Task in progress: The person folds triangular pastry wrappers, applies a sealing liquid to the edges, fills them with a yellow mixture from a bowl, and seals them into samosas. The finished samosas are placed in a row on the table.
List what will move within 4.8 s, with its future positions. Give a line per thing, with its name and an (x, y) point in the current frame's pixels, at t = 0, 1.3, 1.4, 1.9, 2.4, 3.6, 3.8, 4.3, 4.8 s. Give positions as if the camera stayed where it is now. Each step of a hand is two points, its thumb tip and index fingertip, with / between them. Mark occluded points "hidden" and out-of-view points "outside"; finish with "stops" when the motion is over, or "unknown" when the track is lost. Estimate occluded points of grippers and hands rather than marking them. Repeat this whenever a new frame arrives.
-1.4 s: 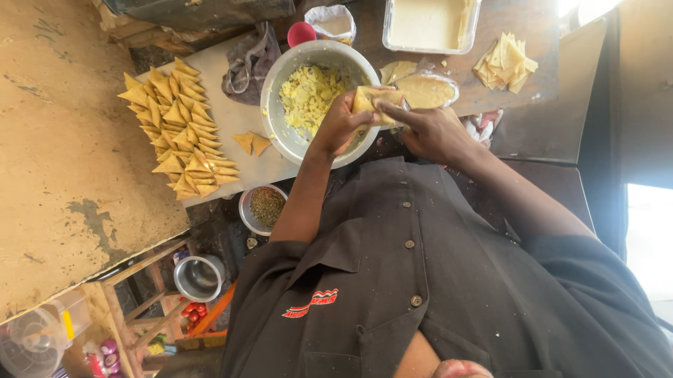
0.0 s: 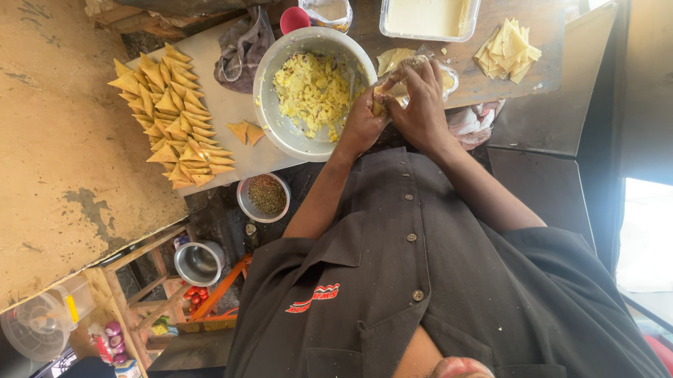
triangular samosa: (381, 99) (408, 96) (409, 96) (389, 65) (390, 81) (319, 138) (287, 145) (226, 175) (185, 145)
left hand: (396, 104)/(398, 72) (414, 108)/(412, 83) (413, 108)/(412, 85) (399, 79)/(391, 57) (413, 92)/(403, 75) (294, 141)/(298, 131) (261, 155)/(262, 142) (185, 188)/(186, 172) (172, 154)/(151, 149)
right hand: (388, 94)/(393, 81) (425, 71)/(425, 47) (428, 70)/(427, 46) (422, 79)/(437, 33) (431, 73)/(437, 42) (300, 154)/(292, 117) (267, 166)/(260, 129) (186, 197)/(173, 161) (249, 173)/(247, 148)

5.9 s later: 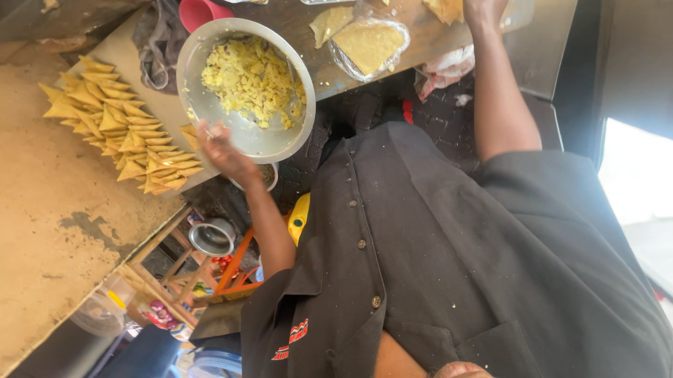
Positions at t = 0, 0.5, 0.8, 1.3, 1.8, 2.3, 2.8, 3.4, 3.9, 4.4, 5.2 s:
samosa pastry wrapper: hidden (379, 55) (321, 80) (200, 143) (122, 165) (135, 147) (141, 138) (173, 118) (142, 96) (118, 131) (149, 91)
metal spoon: (315, 49) (315, 49) (315, 49) (297, 57) (279, 65) (261, 72) (268, 103) (171, 115) (189, 105) (260, 81) (168, 102)
left hand: (223, 131)/(210, 124) (366, 52)/(383, 36) (302, 74)/(318, 50) (229, 155)/(215, 139) (141, 159)/(116, 154) (156, 145)/(147, 142) (159, 139)/(147, 131) (197, 129)/(177, 108) (164, 106)/(141, 87) (136, 138)/(124, 125) (164, 100)/(143, 78)

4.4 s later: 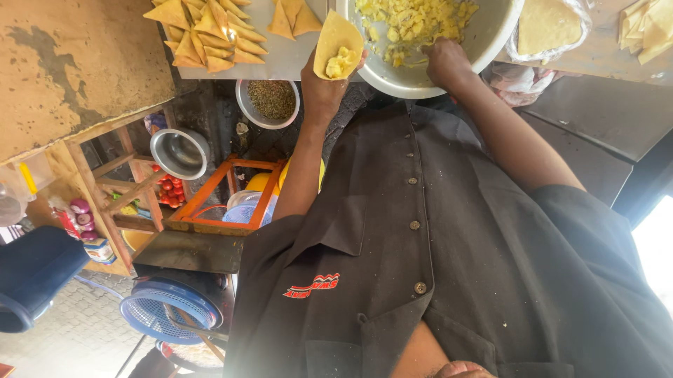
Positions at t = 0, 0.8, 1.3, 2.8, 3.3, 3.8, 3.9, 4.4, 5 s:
samosa pastry wrapper: (339, 47) (435, 13) outside outside outside outside outside outside outside
metal spoon: (419, 46) (436, 35) (447, 8) hidden hidden hidden hidden outside outside
left hand: (361, 63)/(349, 43) (446, 31)/outside (410, 2)/outside outside outside outside outside outside outside
right hand: (436, 61)/(423, 54) (477, 78)/(458, 49) (501, 44)/(488, 20) outside outside outside outside outside outside

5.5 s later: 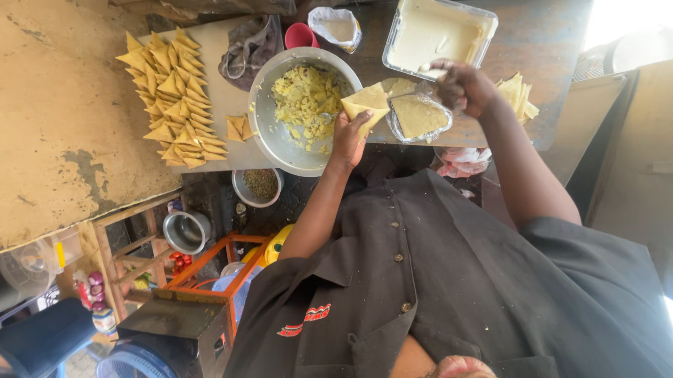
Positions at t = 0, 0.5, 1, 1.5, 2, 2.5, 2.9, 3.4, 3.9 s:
samosa pastry wrapper: (365, 106) (373, 116) (370, 122) (359, 122) (359, 126) (339, 125) (349, 125) (356, 129) (372, 137)
left hand: (370, 113)/(368, 99) (370, 121)/(372, 105) (368, 129)/(372, 111) (362, 132)/(365, 118) (364, 137)/(365, 123) (338, 135)/(342, 114) (353, 136)/(353, 112) (363, 137)/(363, 119) (377, 147)/(376, 127)
right hand: (447, 78)/(433, 68) (415, 135)/(401, 112) (409, 125)/(385, 109) (397, 125)/(378, 104) (382, 136)/(349, 108) (382, 136)/(371, 106) (369, 141)/(370, 129) (367, 141)/(380, 124) (372, 123)/(375, 92)

